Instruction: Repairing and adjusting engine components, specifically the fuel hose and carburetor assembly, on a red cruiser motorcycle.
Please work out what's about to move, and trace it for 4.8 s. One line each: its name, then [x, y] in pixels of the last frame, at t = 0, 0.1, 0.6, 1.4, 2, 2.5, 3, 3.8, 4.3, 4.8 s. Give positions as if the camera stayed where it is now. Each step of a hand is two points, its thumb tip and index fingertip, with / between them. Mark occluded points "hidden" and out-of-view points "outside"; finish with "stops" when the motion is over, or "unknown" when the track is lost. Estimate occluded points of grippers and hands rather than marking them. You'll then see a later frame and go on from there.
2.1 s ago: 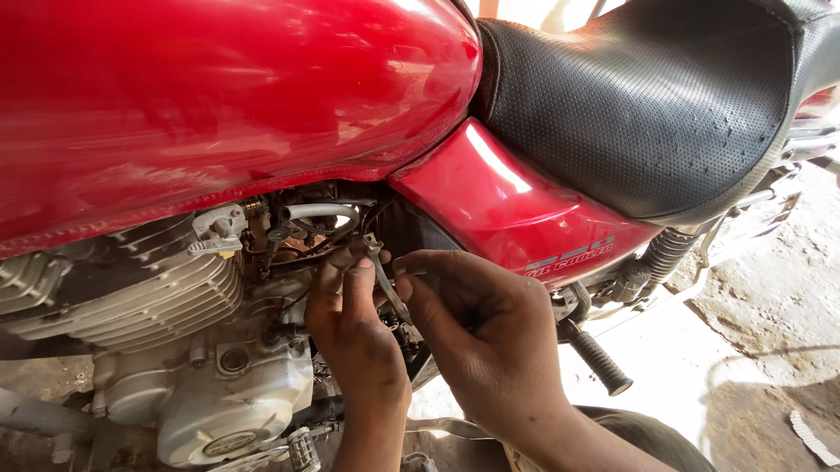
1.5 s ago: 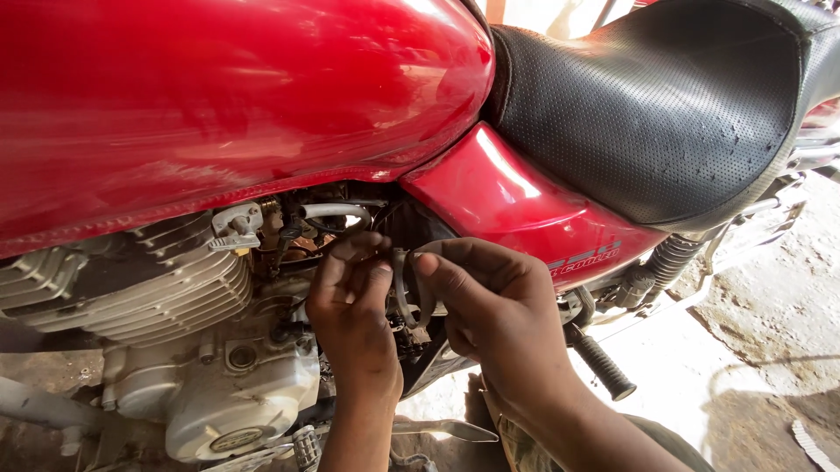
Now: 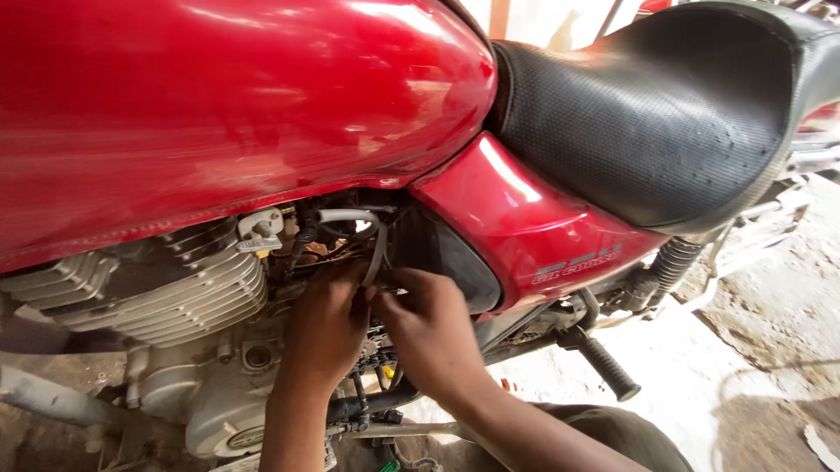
dark grey rubber hose: [375, 257] [377, 255] [369, 246] [376, 244] [371, 238] [377, 236] [381, 229] [366, 227] [366, 229] hidden
left hand: [375, 285]/[379, 266] [372, 280]/[373, 262] [376, 275]/[363, 243] [373, 268]/[378, 245] [360, 258]/[360, 242] [373, 249]/[371, 237] [382, 252]/[374, 236] [373, 237]/[367, 222] [373, 241]/[366, 232] [370, 257]/[371, 253]
right hand: [381, 285]/[374, 279] [378, 288]/[372, 286] [361, 305]/[379, 236] [378, 295]/[381, 252] [365, 289]/[379, 227] [378, 289]/[391, 226] [383, 300]/[395, 217] [367, 291]/[378, 214] [366, 274]/[375, 210] [358, 281]/[366, 209]

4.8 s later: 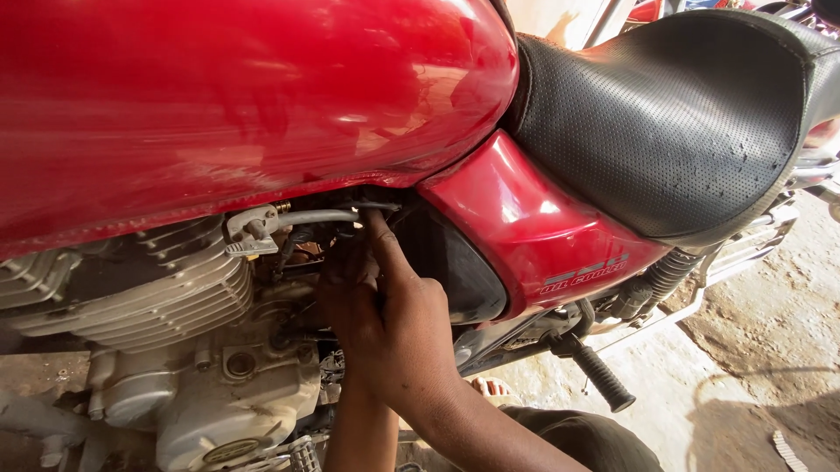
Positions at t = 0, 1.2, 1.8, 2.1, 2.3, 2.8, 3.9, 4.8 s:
light grey fuel hose: [319, 216] [319, 216] [319, 216] [319, 216] [319, 216] [319, 216] [388, 270] [342, 236]
dark grey rubber hose: hidden hidden hidden [377, 236] [373, 237] hidden [388, 216] hidden
left hand: [372, 258]/[374, 254] [375, 243]/[386, 235] [368, 255]/[383, 243] [363, 253]/[379, 240] [362, 255]/[377, 239] [357, 253]/[369, 241] [366, 258]/[364, 237] [375, 312]/[392, 302]
right hand: [367, 287]/[377, 207] [361, 255]/[381, 193] [370, 254]/[374, 211] [370, 272]/[385, 206] [369, 272]/[389, 202] [359, 258]/[361, 211] [393, 272]/[377, 248] [433, 381]/[411, 338]

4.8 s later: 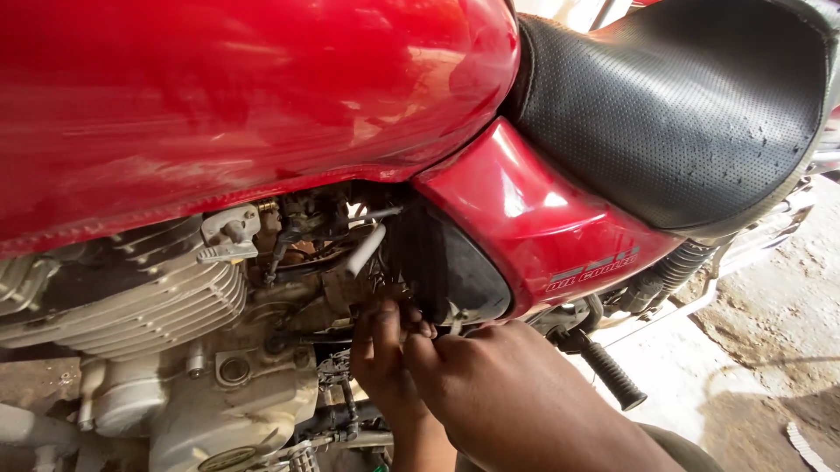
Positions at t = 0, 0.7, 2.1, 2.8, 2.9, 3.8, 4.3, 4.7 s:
left hand: [374, 311]/[392, 300] [339, 268]/[346, 247] [341, 280]/[356, 258] [347, 270]/[360, 279] [342, 258]/[359, 260] [338, 242]/[342, 236] [352, 243]/[362, 246] [337, 241]/[356, 234]
right hand: [436, 381]/[412, 337] [374, 314]/[379, 248] [362, 289]/[366, 274] [336, 298]/[349, 285] [349, 311]/[351, 287] [365, 344]/[357, 322] [354, 299]/[378, 211] [300, 247]/[337, 204]

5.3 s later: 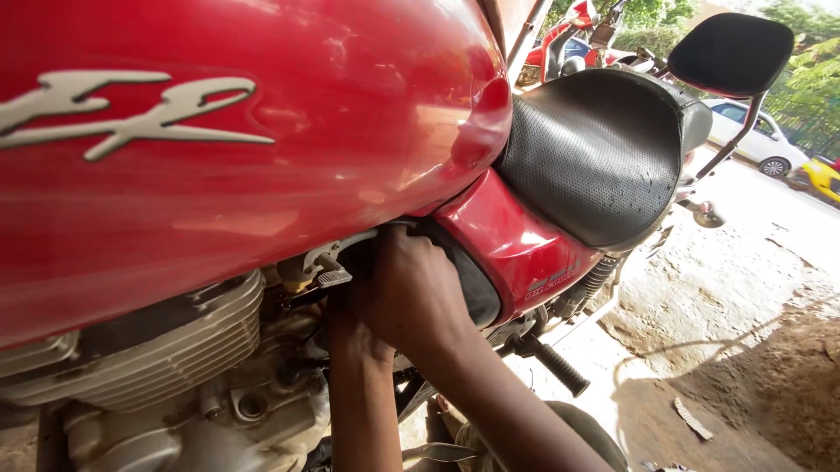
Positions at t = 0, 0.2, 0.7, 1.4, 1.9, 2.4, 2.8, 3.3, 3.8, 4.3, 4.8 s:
left hand: [345, 262]/[362, 236] [365, 263]/[384, 244] [393, 291]/[381, 261] [402, 300]/[385, 262] [410, 295]/[391, 265] [401, 278]/[383, 250] [400, 283]/[394, 263] [385, 279]/[384, 260] [368, 276]/[372, 256] [376, 282]/[369, 262] [353, 277]/[371, 258]
right hand: [351, 278]/[382, 262] [363, 280]/[387, 255] [351, 292]/[399, 239] [351, 292]/[367, 250] [364, 299]/[388, 237] [369, 285]/[386, 243] [366, 291]/[384, 259] [353, 295]/[383, 246] [352, 287]/[370, 238] [359, 287]/[371, 249] [360, 283]/[369, 251]

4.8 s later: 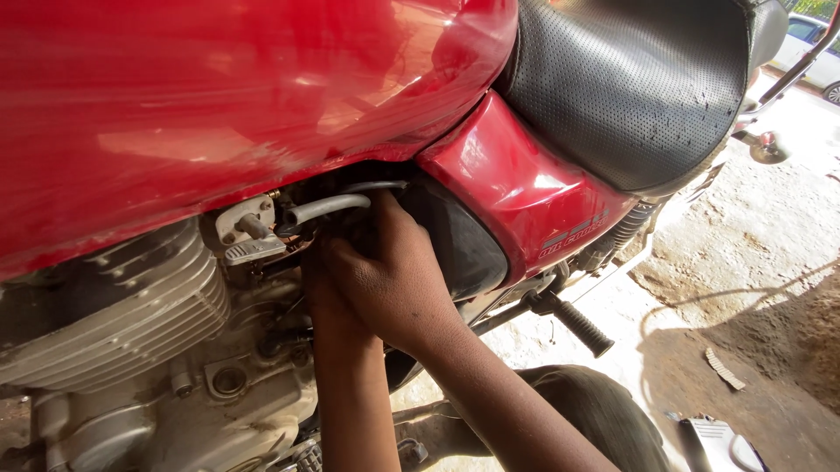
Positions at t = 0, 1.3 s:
left hand: [343, 236]/[364, 215] [354, 231]/[382, 216]
right hand: [333, 241]/[347, 204] [320, 228]/[344, 210]

